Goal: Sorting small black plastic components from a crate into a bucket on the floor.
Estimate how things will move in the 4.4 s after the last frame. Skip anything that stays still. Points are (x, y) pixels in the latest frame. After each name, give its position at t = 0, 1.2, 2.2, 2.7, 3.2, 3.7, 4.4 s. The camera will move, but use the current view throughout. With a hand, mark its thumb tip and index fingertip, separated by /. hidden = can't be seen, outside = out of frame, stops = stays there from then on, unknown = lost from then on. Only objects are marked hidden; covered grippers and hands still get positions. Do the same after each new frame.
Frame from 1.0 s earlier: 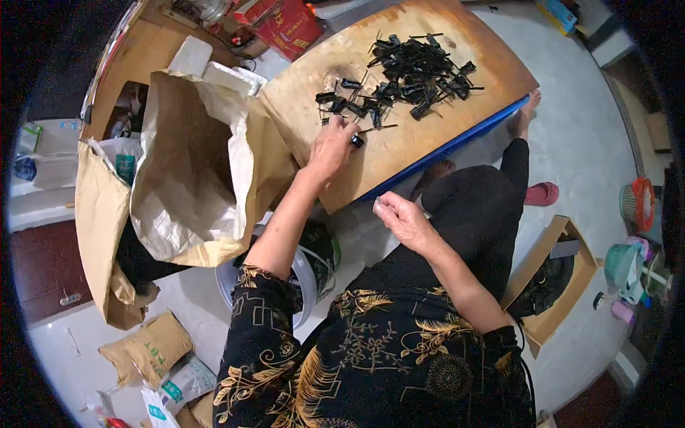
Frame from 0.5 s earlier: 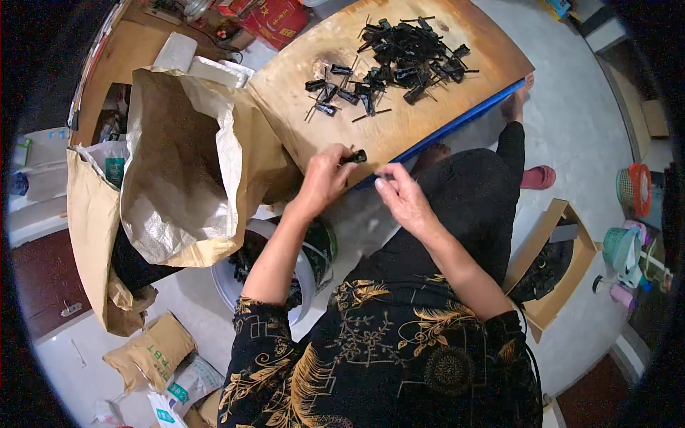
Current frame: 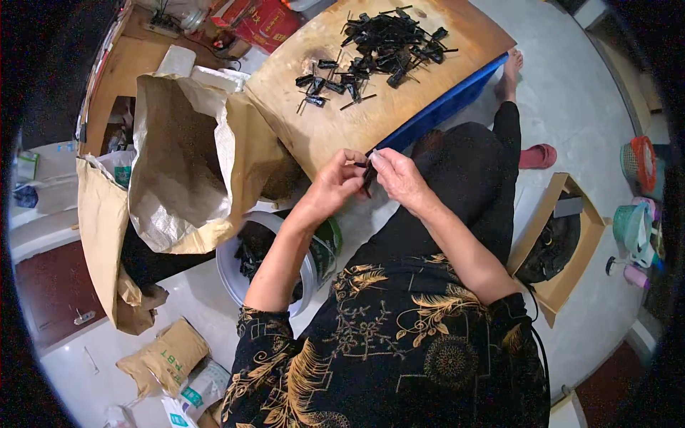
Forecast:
small black plastic component: (368, 172) (367, 159) (363, 154) (363, 168) (361, 162) (360, 164) hidden
left hand: (369, 186)/(365, 161) (368, 169)/(368, 153) (362, 164)/(360, 148) (363, 171)/(367, 153) (373, 172)/(371, 156) (366, 172)/(361, 157) (356, 102)/(349, 102)

